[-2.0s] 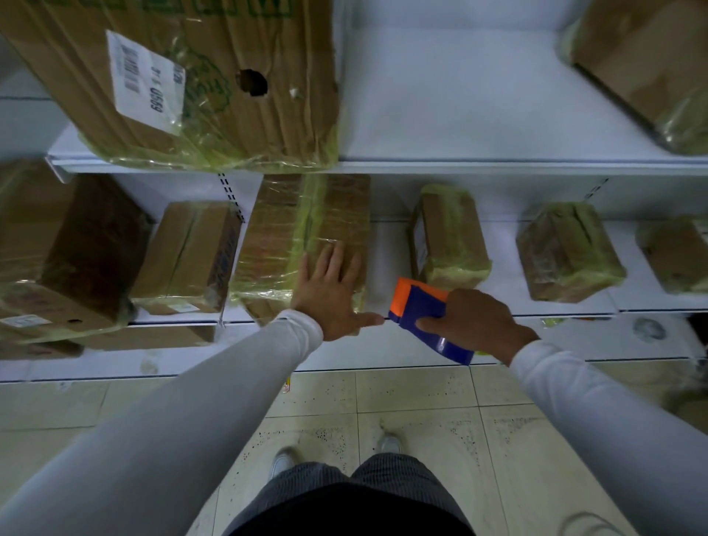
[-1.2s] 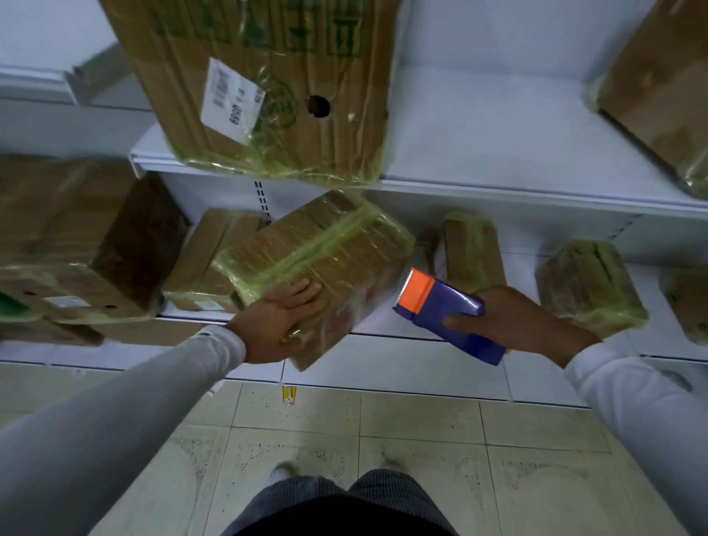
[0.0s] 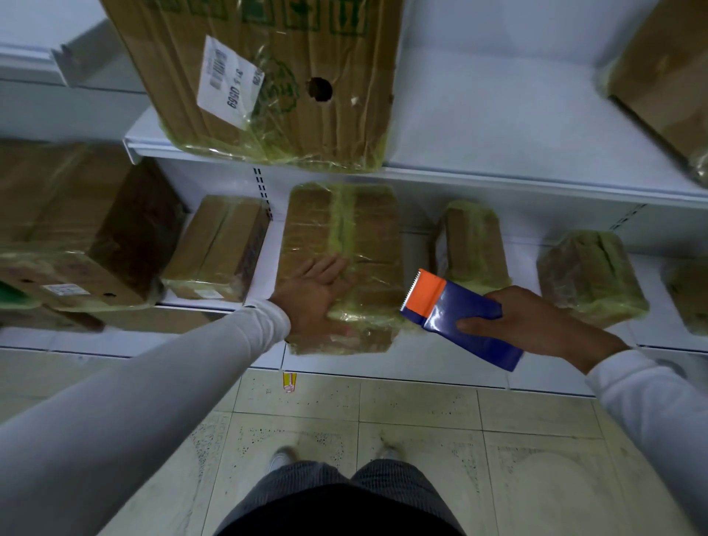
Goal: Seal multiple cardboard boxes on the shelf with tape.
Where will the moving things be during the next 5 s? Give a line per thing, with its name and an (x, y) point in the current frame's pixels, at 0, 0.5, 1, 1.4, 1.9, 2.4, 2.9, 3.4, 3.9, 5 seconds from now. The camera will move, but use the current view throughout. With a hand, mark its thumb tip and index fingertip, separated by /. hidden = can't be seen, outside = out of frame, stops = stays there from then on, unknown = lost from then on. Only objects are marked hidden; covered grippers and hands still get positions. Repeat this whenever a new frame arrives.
blue and orange tape dispenser: (460, 318) (436, 322) (350, 323) (330, 315) (388, 303) (385, 299) (384, 303) (392, 309) (436, 324) (438, 311)
cardboard box with yellow tape stripe: (340, 269) (342, 257) (328, 246) (328, 246) (328, 246) (328, 246) (328, 246) (336, 251) (327, 248) (337, 250)
left hand: (358, 334)/(360, 274) (324, 305)/(317, 269) (297, 305)/(317, 292) (270, 293)/(272, 301) (256, 291)/(262, 295) (270, 282)/(255, 259) (298, 298)/(293, 255) (317, 291)/(327, 261) (359, 307)/(362, 256) (358, 292)/(365, 266)
right hand: (456, 322)/(470, 326) (430, 332)/(443, 332) (347, 336)/(352, 321) (327, 328)/(338, 319) (382, 308)/(400, 307) (376, 302)/(386, 302) (371, 309)/(386, 308) (383, 320)/(397, 315) (427, 329)/(438, 324) (437, 304)/(454, 312)

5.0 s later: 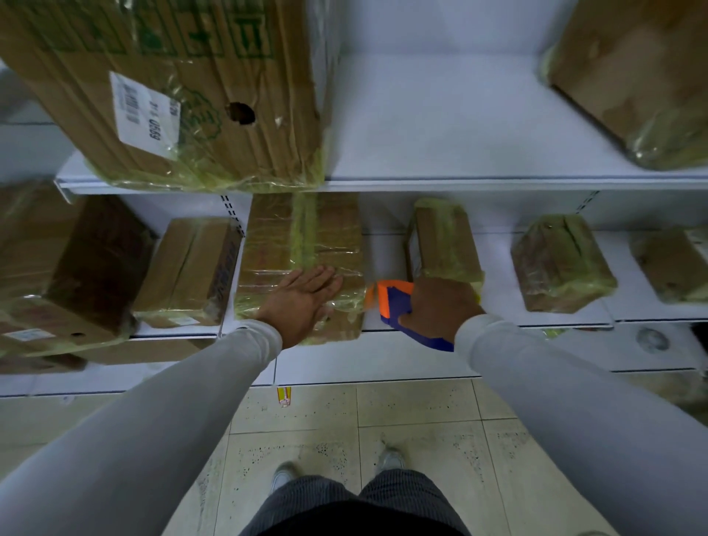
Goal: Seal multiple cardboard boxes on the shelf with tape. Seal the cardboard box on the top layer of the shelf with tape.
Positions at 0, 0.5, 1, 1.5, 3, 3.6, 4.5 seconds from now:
blue and orange tape dispenser: (412, 313) (436, 309) (441, 305) (415, 300) outside hidden hidden
cardboard box with yellow tape stripe: (301, 265) (298, 265) (299, 264) (303, 262) (299, 250) stops
printed cardboard box with holes and label: (183, 86) (183, 86) (183, 86) (183, 86) (183, 86) outside outside
left hand: (330, 303)/(336, 275) (367, 308)/(346, 259) (361, 293)/(344, 261) (330, 310)/(319, 274) unknown
right hand: (410, 306)/(427, 312) (426, 305)/(454, 312) (434, 302)/(464, 312) (409, 304)/(427, 301) outside unknown

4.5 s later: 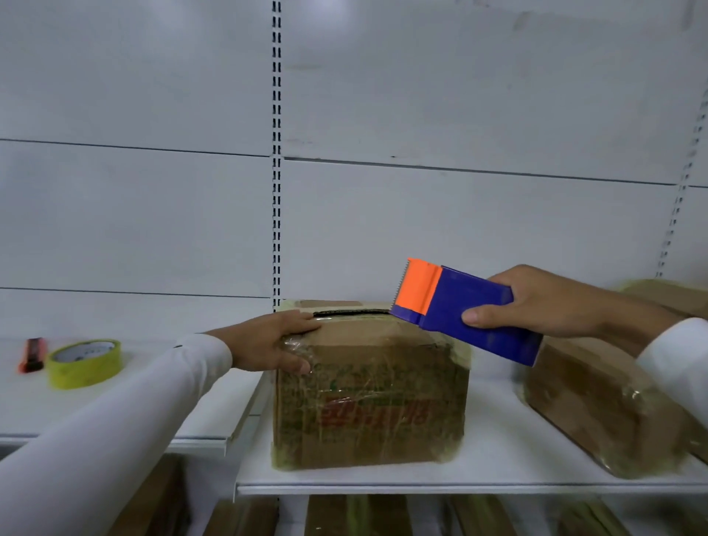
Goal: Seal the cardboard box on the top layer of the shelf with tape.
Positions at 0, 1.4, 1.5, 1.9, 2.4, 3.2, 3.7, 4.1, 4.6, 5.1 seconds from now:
blue and orange tape dispenser: (465, 311) (388, 285) (396, 285) (402, 290) (401, 291) (460, 295) (466, 302) (521, 312) (519, 318) (513, 329)
printed cardboard box with holes and label: (371, 385) (381, 364) (381, 364) (381, 364) (381, 364) (376, 366) (373, 373) (368, 374) (373, 369) (365, 370)
left hand: (312, 367)/(323, 319) (253, 288)/(255, 298) (260, 299)/(261, 309) (270, 319)/(270, 330) (276, 295)/(269, 292) (318, 324)/(318, 301) (377, 310)/(376, 301) (375, 317)/(374, 306) (458, 318)/(442, 329) (457, 324)/(439, 326)
right hand: (460, 314)/(470, 315) (378, 288)/(392, 294) (389, 288)/(399, 298) (390, 291)/(404, 304) (391, 293)/(404, 307) (453, 295)/(465, 310) (464, 299)/(472, 316) (515, 313)/(520, 330) (521, 316)/(519, 332) (504, 337)/(525, 333)

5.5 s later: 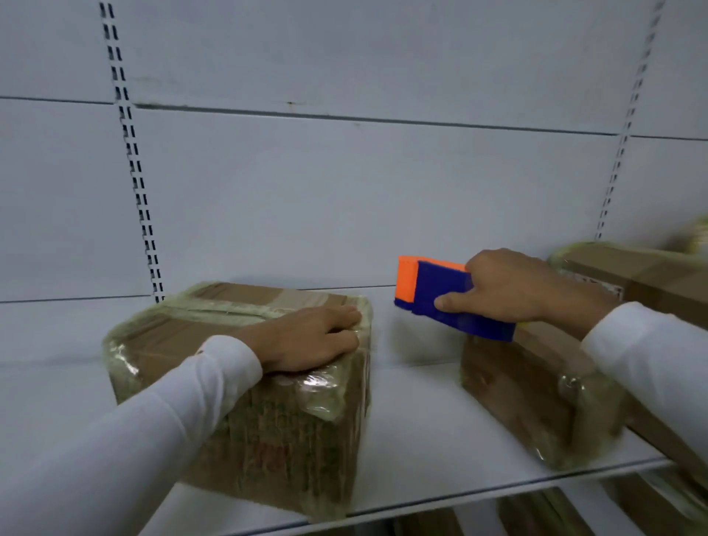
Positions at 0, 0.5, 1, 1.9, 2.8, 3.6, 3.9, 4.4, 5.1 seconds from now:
blue and orange tape dispenser: (452, 296) (448, 320) (497, 345) (338, 409) (460, 374) (442, 386) (442, 390) (556, 389) (499, 376)
printed cardboard box with holes and label: (249, 392) (253, 420) (321, 420) (308, 417) (308, 417) (308, 417) (310, 414) (318, 415) (321, 415)
left hand: (357, 334)/(363, 334) (358, 373)/(338, 340) (317, 392)/(338, 342) (248, 352)/(265, 361) (200, 370)/(199, 387) (221, 402)/(242, 350) (319, 402)/(331, 336) (340, 403)/(328, 365) (393, 383)/(396, 334)
right hand: (432, 300)/(478, 297) (436, 322)/(480, 332) (496, 352)/(522, 360) (340, 440)/(364, 415) (438, 383)/(473, 382) (422, 392)/(456, 398) (432, 393)/(456, 398) (547, 390)/(558, 400) (488, 383)/(525, 363)

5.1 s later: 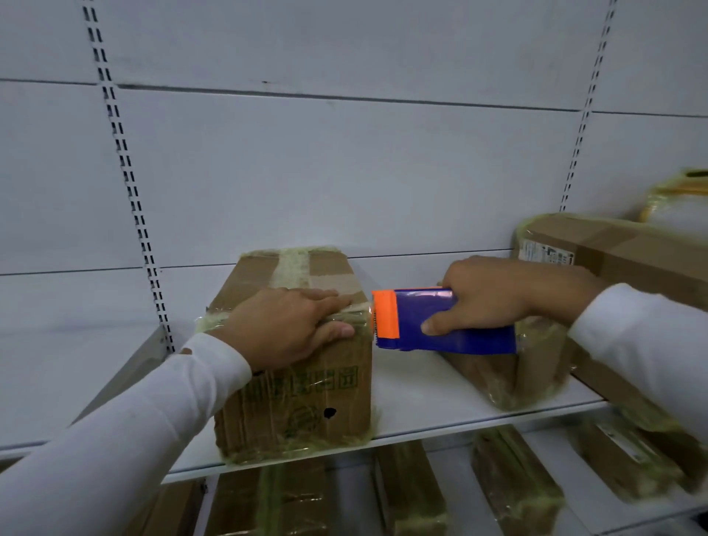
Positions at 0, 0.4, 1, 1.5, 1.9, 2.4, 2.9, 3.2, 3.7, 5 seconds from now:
blue and orange tape dispenser: (444, 320) (475, 310) (428, 297) (392, 304) (430, 293) (383, 300) (369, 310) (331, 333) (253, 333) (330, 304)
printed cardboard box with holes and label: (290, 354) (284, 351) (244, 373) (238, 365) (237, 368) (224, 372) (249, 375) (235, 373) stops
left hand: (349, 324)/(357, 289) (385, 310)/(351, 297) (274, 342)/(294, 319) (272, 342)/(244, 300) (240, 350)/(256, 299) (241, 327)/(231, 318) (211, 357)/(232, 316) (182, 356)/(207, 316) (176, 307)/(205, 309) (141, 318)/(139, 293)
right hand: (433, 326)/(467, 310) (456, 313)/(503, 308) (416, 301)/(445, 303) (379, 310)/(410, 308) (418, 299)/(442, 302) (369, 306)/(398, 305) (350, 314)/(381, 315) (316, 346)/(342, 337) (251, 344)/(273, 333) (312, 305)/(336, 309)

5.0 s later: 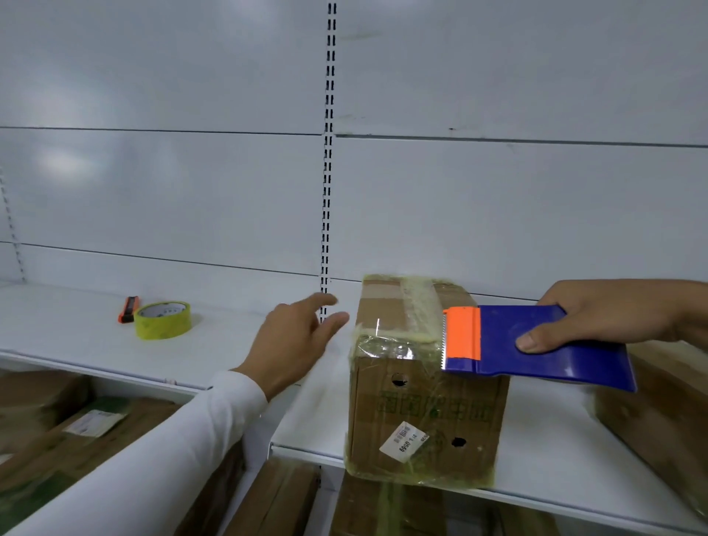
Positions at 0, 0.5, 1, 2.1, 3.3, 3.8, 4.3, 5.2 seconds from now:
blue and orange tape dispenser: (534, 345) (531, 345) (549, 348) (597, 384) outside hidden hidden hidden
printed cardboard box with holes and label: (426, 380) (427, 379) (422, 377) (423, 379) (408, 382) (408, 382) hidden hidden
left hand: (357, 321)/(347, 300) (396, 345)/(390, 288) (409, 351)/(416, 325) (500, 363)/(496, 336) (567, 381)/(567, 346) unknown
right hand: (524, 342)/(531, 350) (523, 346)/(525, 351) (557, 351)/(563, 360) (570, 384)/(632, 390) (682, 325)/outside unknown

